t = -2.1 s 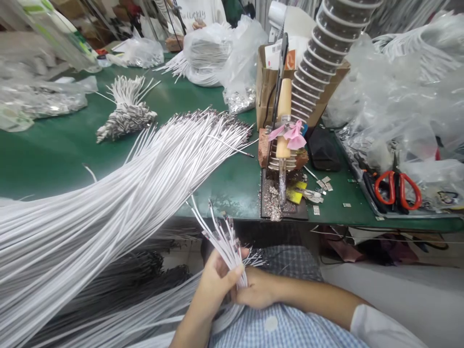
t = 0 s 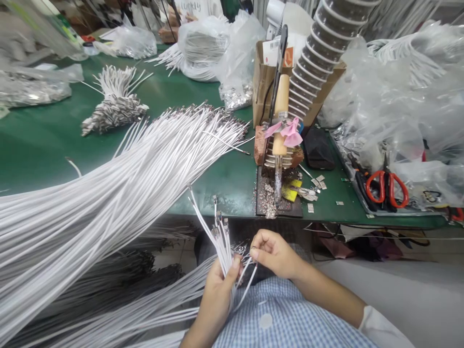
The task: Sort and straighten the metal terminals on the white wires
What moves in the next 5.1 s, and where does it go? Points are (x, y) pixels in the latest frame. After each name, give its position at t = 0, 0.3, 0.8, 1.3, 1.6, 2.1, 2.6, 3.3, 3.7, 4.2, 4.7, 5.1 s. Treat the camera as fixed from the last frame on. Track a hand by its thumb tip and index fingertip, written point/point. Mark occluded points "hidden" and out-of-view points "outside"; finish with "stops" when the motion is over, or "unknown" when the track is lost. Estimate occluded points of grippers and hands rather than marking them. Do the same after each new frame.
small bunch of white wires with metal terminals: (225, 255) (230, 259) (228, 257) (234, 257) (235, 258) (233, 259) (234, 260) (234, 264) stops
left hand: (237, 260)/(239, 259) (244, 263)/(242, 263) (240, 261)/(241, 259) (243, 263)/(244, 264) (244, 264)/(245, 265) (240, 262)/(242, 252) (242, 263)/(243, 255) (243, 268)/(245, 261) (241, 265)/(244, 264) (244, 265)/(248, 267) (246, 268)/(251, 272) (245, 264)/(248, 266)
right hand: (251, 252)/(257, 253) (243, 262)/(242, 252) (245, 253)/(250, 258) (238, 254)/(247, 254) (244, 250)/(247, 252) (246, 248)/(247, 257) (241, 257)/(248, 258) (245, 248)/(250, 255) (242, 260)/(246, 257) (250, 243)/(255, 252) (252, 243)/(252, 246) (254, 247)/(249, 245)

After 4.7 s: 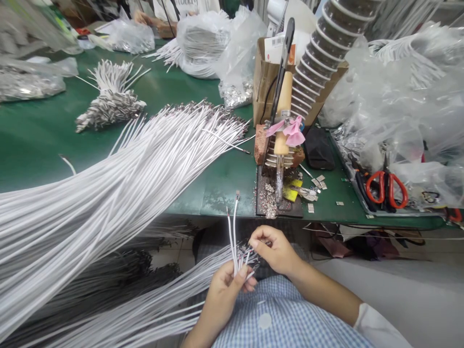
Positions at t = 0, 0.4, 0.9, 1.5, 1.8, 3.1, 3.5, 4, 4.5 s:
small bunch of white wires with metal terminals: (238, 264) (237, 263) (238, 265) (239, 265) (238, 263) (250, 262) (236, 260) hidden hidden
left hand: (246, 268)/(251, 272) (245, 264)/(248, 266) (246, 265)/(252, 265) (243, 266)/(253, 265) (243, 265)/(256, 263) (248, 272)/(259, 268) (218, 266)/(224, 251) outside (109, 270)/(96, 269)
right hand: (252, 243)/(252, 246) (254, 247)/(249, 245) (246, 253)/(252, 255) (246, 254)/(245, 255) (242, 254)/(247, 257) (246, 251)/(254, 255) (247, 259)/(255, 261) (281, 253)/(280, 243) unknown

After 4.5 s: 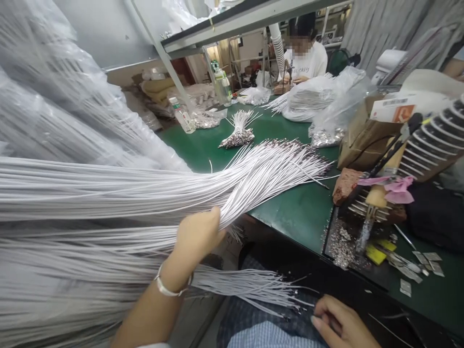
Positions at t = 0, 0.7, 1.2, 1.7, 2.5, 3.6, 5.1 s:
thick bunch of white wires with metal terminals: (236, 203) (202, 190) (227, 257) (273, 261) (269, 254) stops
left hand: (221, 227)/(217, 223) (201, 228)/(208, 202) (245, 328)/(249, 308) (288, 299)/(283, 300) (280, 286)/(276, 281) (282, 285)/(278, 273) (282, 282)/(274, 266)

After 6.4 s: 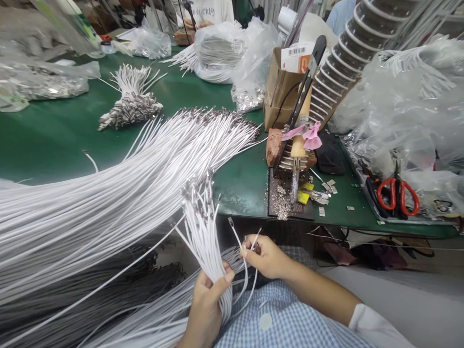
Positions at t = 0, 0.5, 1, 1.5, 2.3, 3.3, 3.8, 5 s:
thick bunch of white wires with metal terminals: (208, 251) (209, 248) (224, 248) (221, 250) (227, 252) stops
left hand: (232, 271)/(225, 266) (227, 264)/(226, 255) (244, 270)/(234, 246) (239, 266)/(229, 253) (245, 269)/(234, 252) (242, 268)/(232, 251) (239, 267)/(232, 252) (239, 266)/(231, 255)
right hand: (240, 253)/(246, 257) (253, 248)/(254, 238) (231, 260)/(234, 271) (250, 249)/(238, 266) (245, 247)/(246, 249) (252, 243)/(249, 247) (245, 246)/(248, 248) (244, 249)/(249, 251)

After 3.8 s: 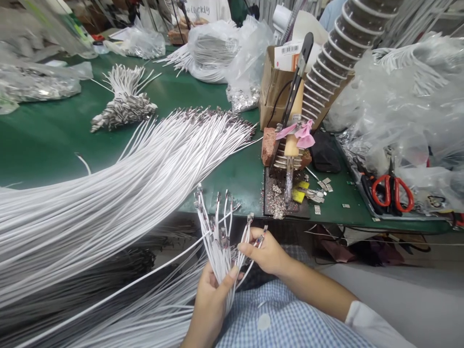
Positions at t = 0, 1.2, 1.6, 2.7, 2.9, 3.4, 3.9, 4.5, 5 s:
thick bunch of white wires with metal terminals: (221, 256) (222, 255) (222, 256) (222, 259) (221, 259) (212, 255) (219, 254) stops
left hand: (235, 267)/(228, 253) (235, 267)/(228, 256) (236, 268)/(229, 257) (235, 267)/(233, 264) (233, 266)/(230, 264) (227, 263)/(224, 256) (233, 264)/(228, 256) stops
right hand: (240, 247)/(244, 248) (239, 250)/(245, 251) (241, 253)/(247, 253) (239, 247)/(243, 252) (239, 250)/(244, 254) (243, 262)/(254, 261) (236, 256)/(244, 256) (241, 255)/(240, 251) (241, 248)/(244, 251)

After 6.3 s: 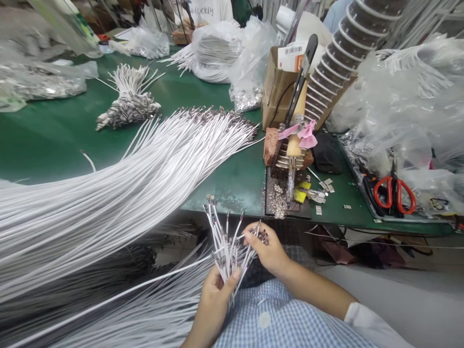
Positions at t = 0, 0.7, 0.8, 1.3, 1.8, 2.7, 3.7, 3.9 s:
thick bunch of white wires with metal terminals: (228, 257) (202, 280) (194, 265) (216, 248) (223, 256) (215, 255) stops
left hand: (238, 270)/(237, 261) (215, 305)/(216, 308) (217, 289)/(216, 293) (234, 252)/(228, 249) (231, 284)/(234, 287) (231, 273)/(232, 271) (229, 266)/(230, 273) (229, 267)/(229, 273)
right hand: (246, 233)/(245, 234) (243, 238)/(246, 232) (247, 247)/(250, 230) (232, 291)/(234, 270) (226, 266)/(230, 276) (232, 254)/(241, 259) (235, 249)/(242, 253) (237, 248)/(243, 254)

